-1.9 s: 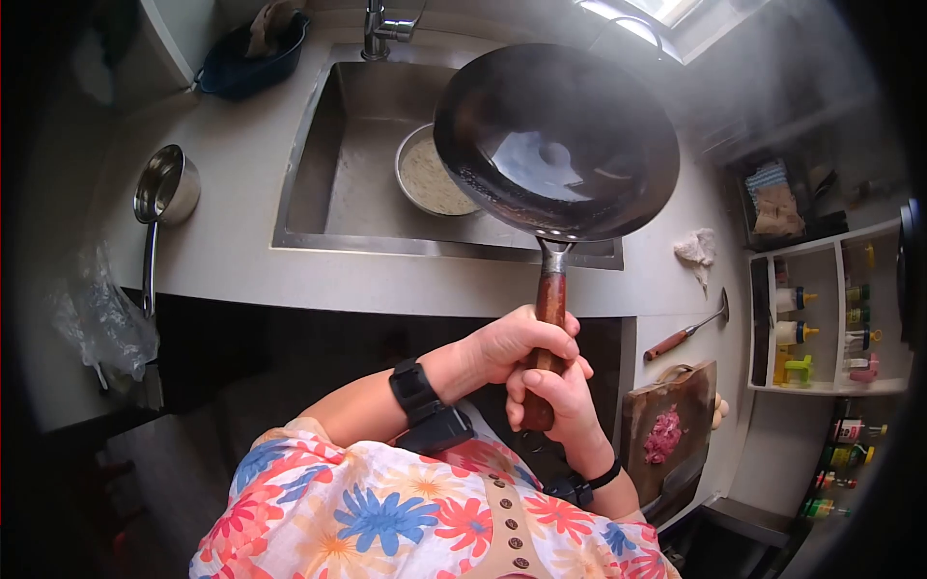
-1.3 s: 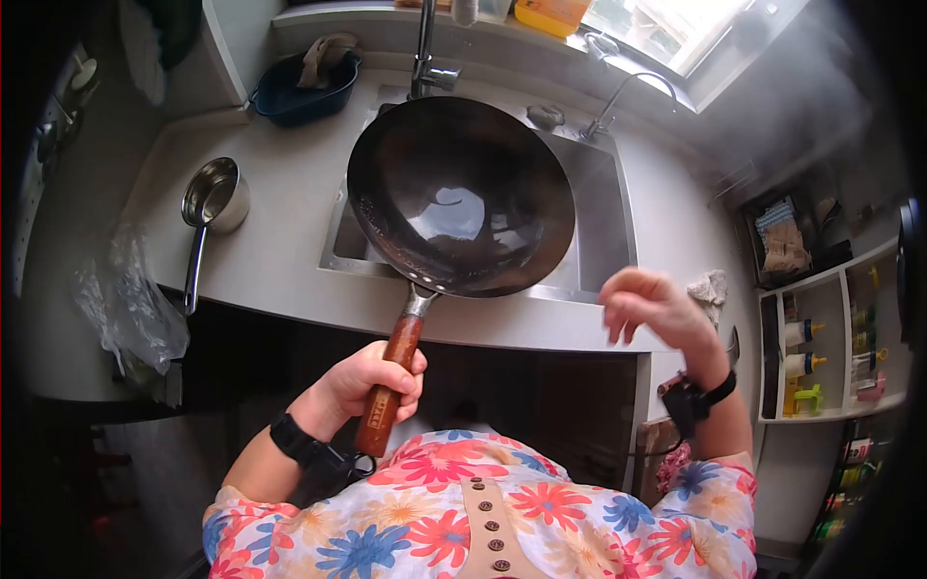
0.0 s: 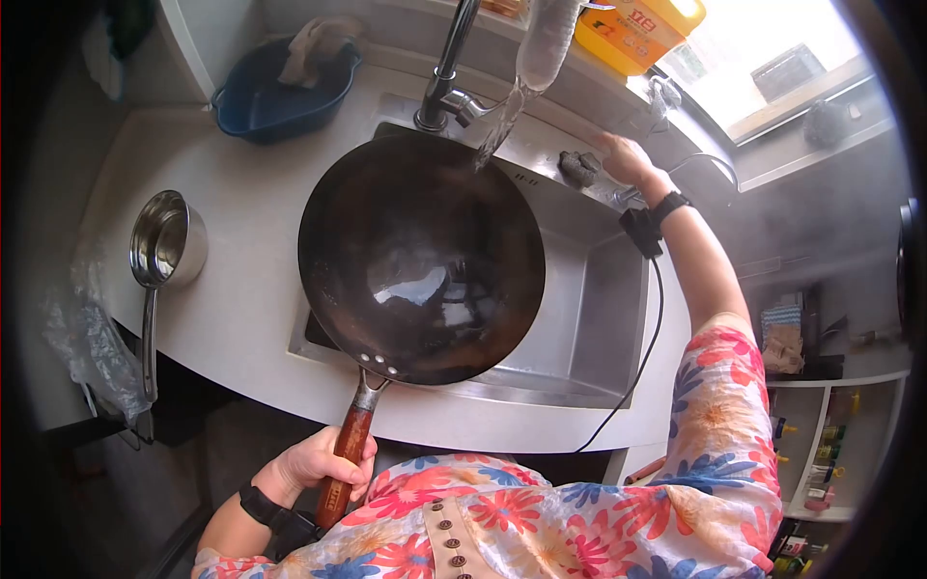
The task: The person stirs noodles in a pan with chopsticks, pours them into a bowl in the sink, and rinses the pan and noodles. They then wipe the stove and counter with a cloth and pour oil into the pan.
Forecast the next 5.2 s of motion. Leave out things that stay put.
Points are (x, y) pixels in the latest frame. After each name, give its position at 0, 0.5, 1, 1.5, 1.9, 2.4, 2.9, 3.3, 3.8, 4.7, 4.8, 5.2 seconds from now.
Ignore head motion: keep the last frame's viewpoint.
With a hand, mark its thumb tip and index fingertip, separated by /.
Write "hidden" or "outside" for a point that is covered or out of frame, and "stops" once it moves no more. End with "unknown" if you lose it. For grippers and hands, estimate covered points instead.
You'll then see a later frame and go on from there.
black wok with wooden handle: (422, 259) (421, 261) (429, 265) (426, 261) (436, 261) (432, 260) (426, 267) (428, 275) (431, 258) (405, 269) (405, 270) (414, 269)
gray scouring pad: (578, 168) (576, 169) (576, 168) (575, 170) (575, 170) (579, 172) (573, 181) (573, 181) (570, 169) (349, 295) (411, 330) (421, 184)
right hand: (610, 159)/(593, 136) (589, 183)/(585, 154) (589, 184)/(585, 151) (606, 206)/(610, 179) (611, 225)/(610, 203) (591, 191)/(596, 159) (560, 367)/(556, 353) (577, 367)/(570, 355) (581, 175)/(577, 154) (355, 321)/(343, 304) (424, 350)/(411, 341) (414, 205)/(418, 185)

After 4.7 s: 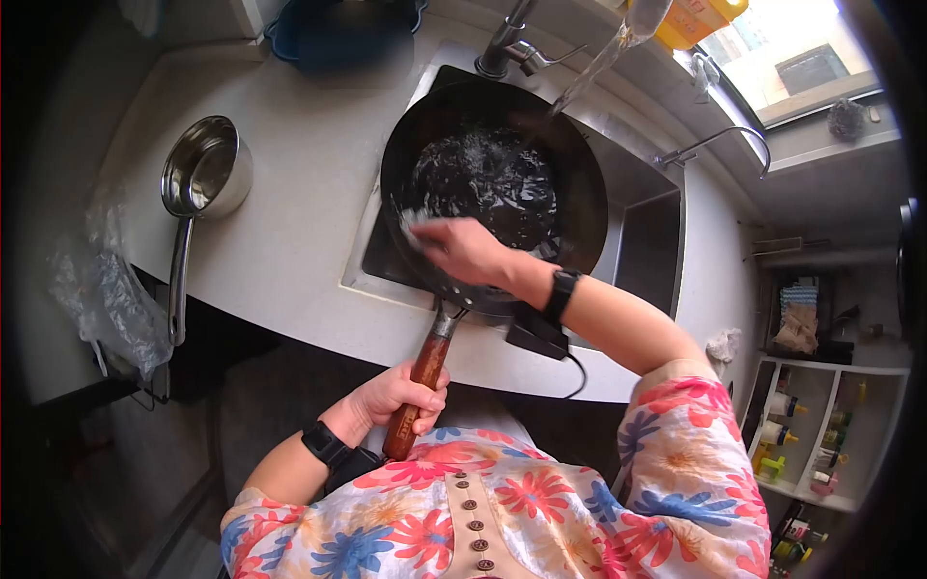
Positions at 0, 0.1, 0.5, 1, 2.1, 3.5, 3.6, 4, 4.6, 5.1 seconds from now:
black wok with wooden handle: (494, 195) (492, 195) (507, 193) (520, 200) (588, 251) (663, 292) (651, 300) (586, 341) (468, 151) (518, 212)
metal bowl of noodles: hidden hidden hidden hidden (569, 244) (569, 244) (569, 244) (569, 244) (536, 209) (510, 202)
gray scouring pad: (416, 227) (475, 267) (483, 128) (562, 187) (640, 292) (610, 303) stops
left hand: (438, 405)/(439, 387) (437, 404)/(438, 387) (440, 401)/(440, 387) (438, 401)/(440, 387) (475, 434)/(474, 410) (517, 446)/(504, 430) (503, 449)/(488, 434) (456, 467)/(442, 451) (472, 455)/(442, 421) (446, 469)/(427, 435)
right hand: (428, 251)/(413, 234) (492, 285)/(477, 277) (481, 145)/(484, 127) (566, 211)/(562, 207) (658, 306)/(653, 298) (658, 359)/(659, 344) (648, 360)/(649, 344) (634, 335)/(633, 315) (570, 243)/(566, 243) (612, 298)/(614, 259)

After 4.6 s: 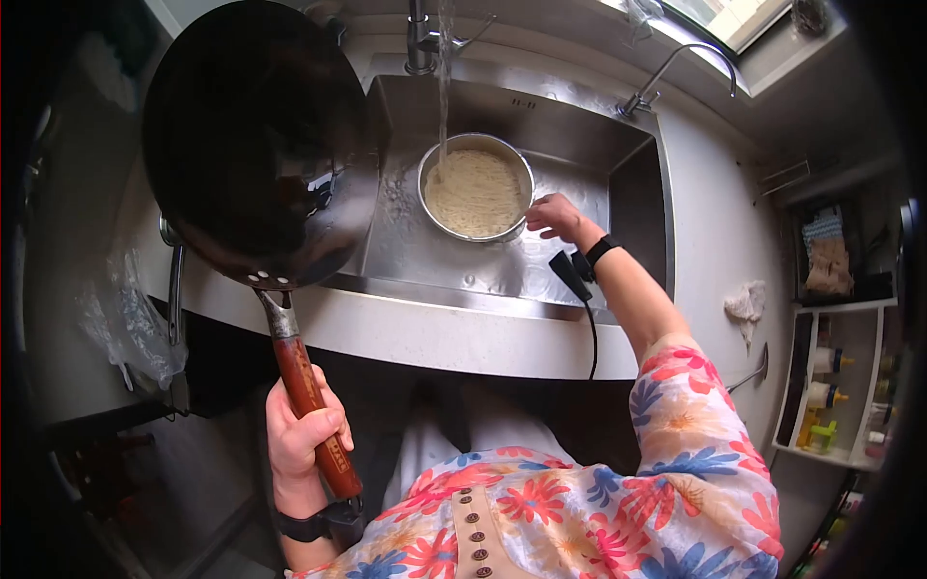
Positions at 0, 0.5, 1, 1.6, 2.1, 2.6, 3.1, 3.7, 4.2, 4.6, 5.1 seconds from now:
black wok with wooden handle: (261, 145) (281, 144) (289, 271) outside outside outside outside outside stops
metal bowl of noodles: (475, 187) (446, 180) stops
left hand: (332, 414)/(319, 383) (321, 429)/(311, 396) (311, 484)/(324, 453) outside outside outside outside outside/(618, 572) (434, 403)/(450, 388) (431, 343)/(438, 327) (537, 363)/(544, 354)
right hand: (524, 214)/(524, 216) (556, 258)/(552, 215) (568, 485)/(576, 456) outside outside outside outside outside (572, 466)/(577, 436) (661, 375)/(657, 347) (661, 566)/(669, 568)

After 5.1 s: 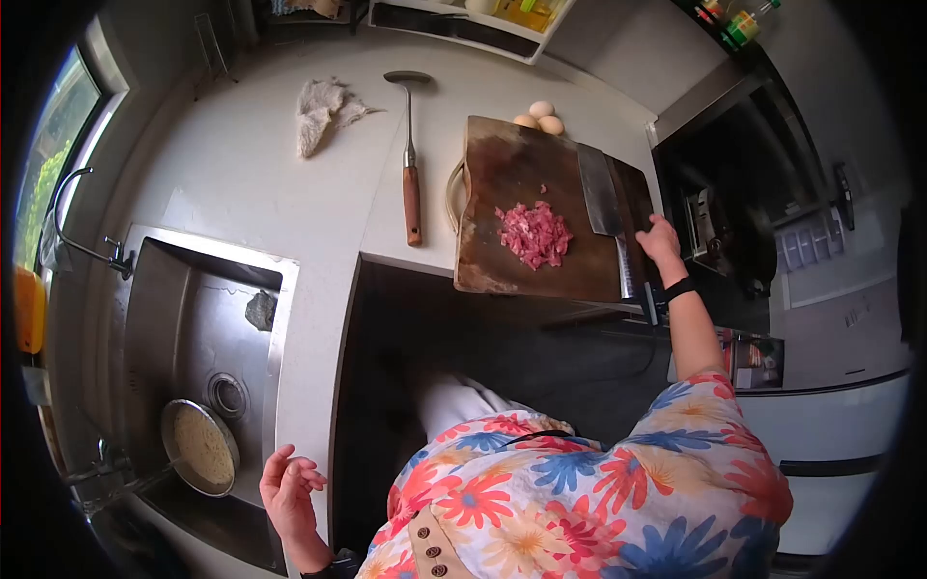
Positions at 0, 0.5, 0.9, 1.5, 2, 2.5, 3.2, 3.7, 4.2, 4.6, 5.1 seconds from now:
pair of black chopsticks: (626, 207) (477, 279) (257, 384) (198, 476) (177, 412) (189, 404) (166, 400) (179, 404) (185, 403) (179, 416) (174, 402)
left hand: (291, 463)/(289, 446) (315, 421)/(318, 404) (262, 424)/(276, 402) (196, 490)/(199, 484) (226, 492)/(218, 493) (229, 498)/(219, 491) (226, 495)/(216, 486) stops
right hand: (642, 234)/(651, 219) (655, 218)/(663, 224) (309, 400)/(313, 406) (189, 491)/(185, 489) (161, 428)/(170, 427) (169, 416)/(178, 417) (153, 420)/(159, 418) (164, 419)/(172, 421) (169, 417)/(176, 418) (163, 431)/(170, 431) (155, 417)/(163, 415)

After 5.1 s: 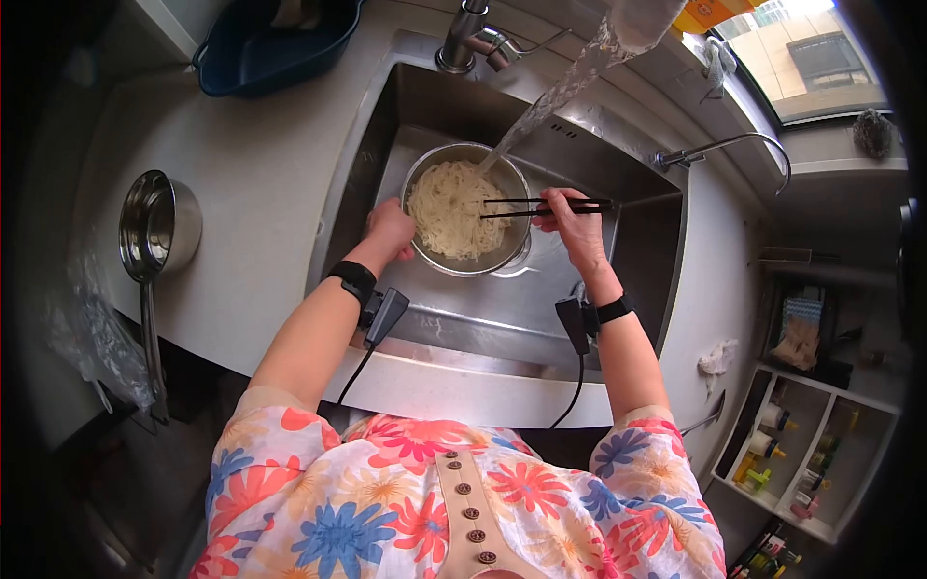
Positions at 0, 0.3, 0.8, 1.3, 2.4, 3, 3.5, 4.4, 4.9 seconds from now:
metal bowl of noodles: (466, 208) (467, 210) (469, 214) (471, 215) (446, 192) (444, 196) (461, 198) (455, 176) (463, 167)
pair of black chopsticks: (545, 207) (537, 207) (549, 201) (559, 218) (526, 199) (517, 204) (553, 212) (608, 249) (632, 228)
left hand: (404, 222)/(407, 217) (405, 225)/(407, 219) (410, 224)/(411, 220) (412, 227)/(414, 230) (395, 218)/(406, 215) (395, 220)/(405, 218) (413, 224)/(419, 221) (386, 212)/(394, 193) (397, 213)/(406, 198)
right hand: (550, 190)/(541, 195) (546, 190)/(537, 194) (545, 189)/(541, 190) (564, 201)/(557, 204) (525, 188)/(520, 187) (519, 188)/(511, 191) (560, 201)/(552, 200) (631, 241)/(609, 236) (656, 204)/(633, 206)

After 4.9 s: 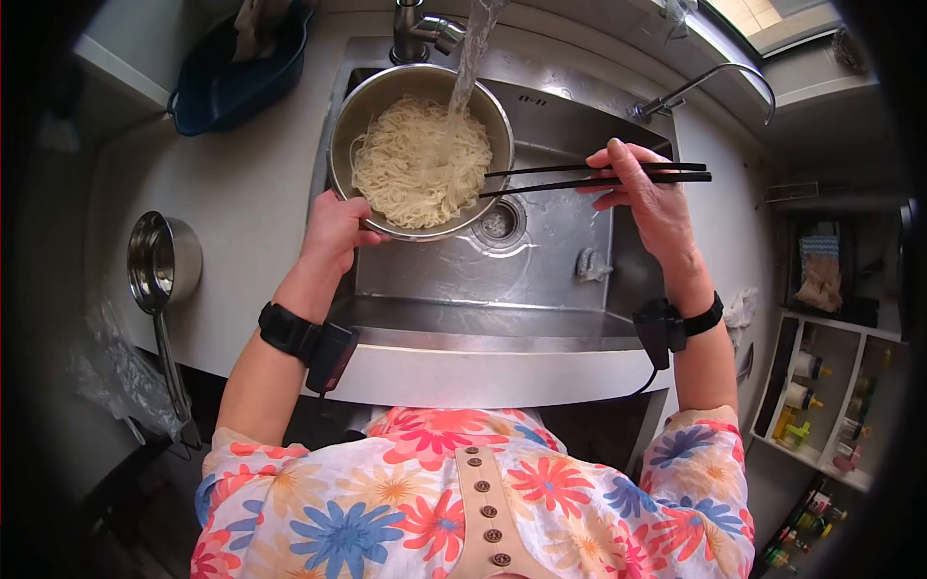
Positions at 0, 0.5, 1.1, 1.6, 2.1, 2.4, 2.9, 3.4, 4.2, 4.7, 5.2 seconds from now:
metal bowl of noodles: (422, 152) (422, 171) (430, 176) (425, 174) (441, 190) (456, 193) (539, 216) (579, 215) stops
pair of black chopsticks: (597, 177) (544, 160) (604, 116) (559, 93) (563, 61) (659, 158) (695, 251) (755, 295) (705, 295) stops
white cloth: (740, 311) (740, 311) (740, 311) (740, 311) (740, 311) (740, 311) (740, 311) (740, 311) (741, 308) (697, 366) (631, 416)
chrome faucet lever: (479, 22) (479, 22) (479, 22) (491, 15) (469, 5) stops
left hand: (368, 209)/(377, 193) (371, 221)/(380, 204) (382, 227)/(390, 214) (374, 226)/(379, 207) (390, 229)/(396, 218) (404, 222)/(409, 217) (498, 232)/(499, 228) (549, 243)/(544, 246) (644, 293)/(632, 293) (720, 356)/(710, 353) (681, 474)/(685, 457)
right hand: (616, 146)/(595, 155) (547, 136)/(532, 143) (636, 82)/(613, 98) (520, 28)/(512, 34) (518, 20)/(515, 27) (658, 125)/(650, 149) (708, 237)/(693, 244) (768, 294)/(762, 291) (734, 314)/(740, 303) (763, 393)/(759, 384) (662, 445)/(664, 437)

